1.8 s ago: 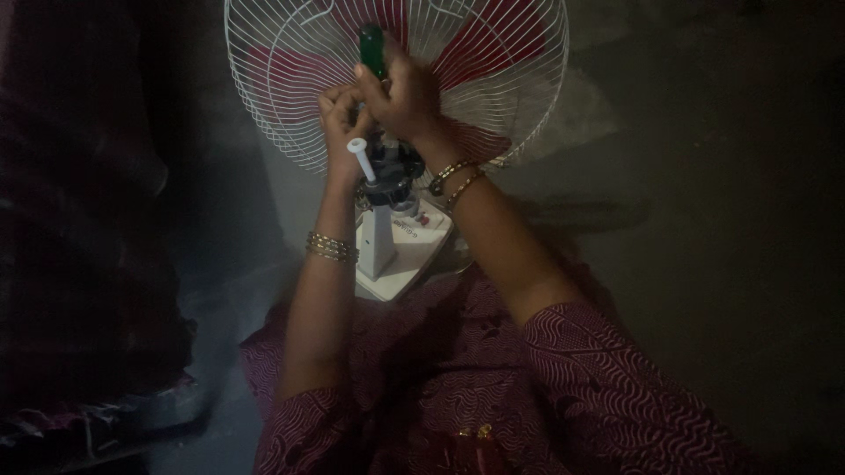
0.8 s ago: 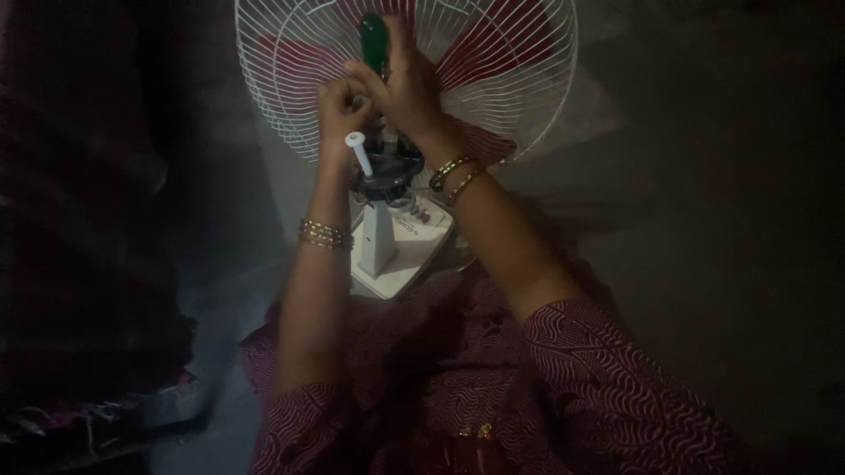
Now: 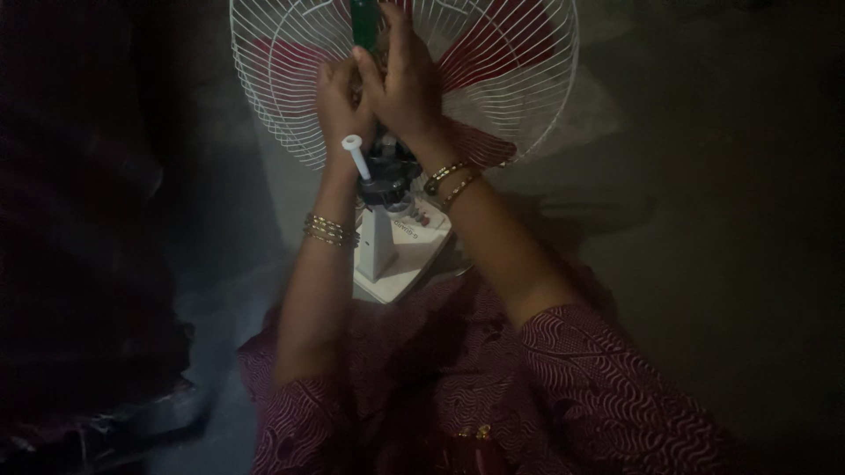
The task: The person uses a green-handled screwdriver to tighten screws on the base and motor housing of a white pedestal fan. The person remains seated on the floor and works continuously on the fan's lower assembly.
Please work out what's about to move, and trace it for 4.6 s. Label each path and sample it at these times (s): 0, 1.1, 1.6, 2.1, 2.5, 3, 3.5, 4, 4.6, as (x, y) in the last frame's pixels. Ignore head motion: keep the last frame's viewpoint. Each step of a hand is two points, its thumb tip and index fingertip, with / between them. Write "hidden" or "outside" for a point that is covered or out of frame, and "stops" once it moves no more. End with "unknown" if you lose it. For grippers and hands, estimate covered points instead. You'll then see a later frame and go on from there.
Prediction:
green-handled screwdriver: (366, 40) (356, 52) (355, 53) (360, 53) (373, 65) (374, 60) (361, 55) (367, 57) (372, 62)
left hand: (372, 73)/(363, 61) (368, 78)/(337, 43) (371, 82)/(349, 61) (367, 86)/(362, 89) (372, 89)/(367, 99) (378, 88)/(364, 76) (369, 84)/(365, 92) (370, 88)/(363, 91) (372, 94)/(361, 86)
right hand: (357, 51)/(384, 3) (364, 73)/(370, 50) (363, 77)/(373, 33) (354, 79)/(373, 64) (355, 78)/(374, 35) (366, 83)/(380, 58) (359, 78)/(375, 39) (357, 74)/(378, 37) (347, 80)/(379, 69)

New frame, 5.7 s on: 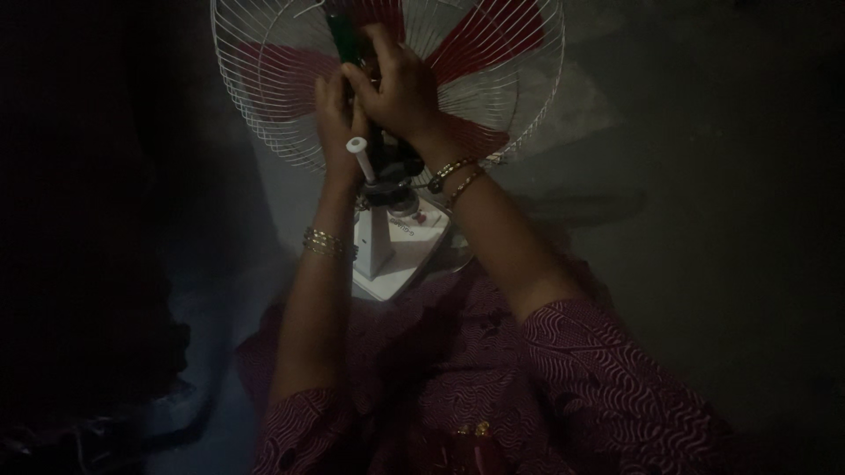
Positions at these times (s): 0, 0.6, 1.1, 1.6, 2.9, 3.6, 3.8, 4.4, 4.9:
green-handled screwdriver: (350, 53) (347, 60) (349, 59) (346, 66) (353, 66) (353, 69) (357, 68) (363, 63) (363, 65)
left hand: (362, 89)/(356, 72) (366, 89)/(352, 71) (360, 83)/(347, 85) (364, 90)/(350, 85) (370, 93)/(349, 82) (369, 95)/(353, 98) (368, 97)/(355, 93) (371, 97)/(353, 83) (371, 98)/(356, 94)
right hand: (344, 67)/(361, 36) (342, 75)/(351, 47) (350, 76)/(356, 28) (344, 88)/(351, 49) (344, 84)/(358, 53) (345, 89)/(359, 49) (354, 91)/(360, 48) (353, 82)/(365, 34) (353, 82)/(365, 28)

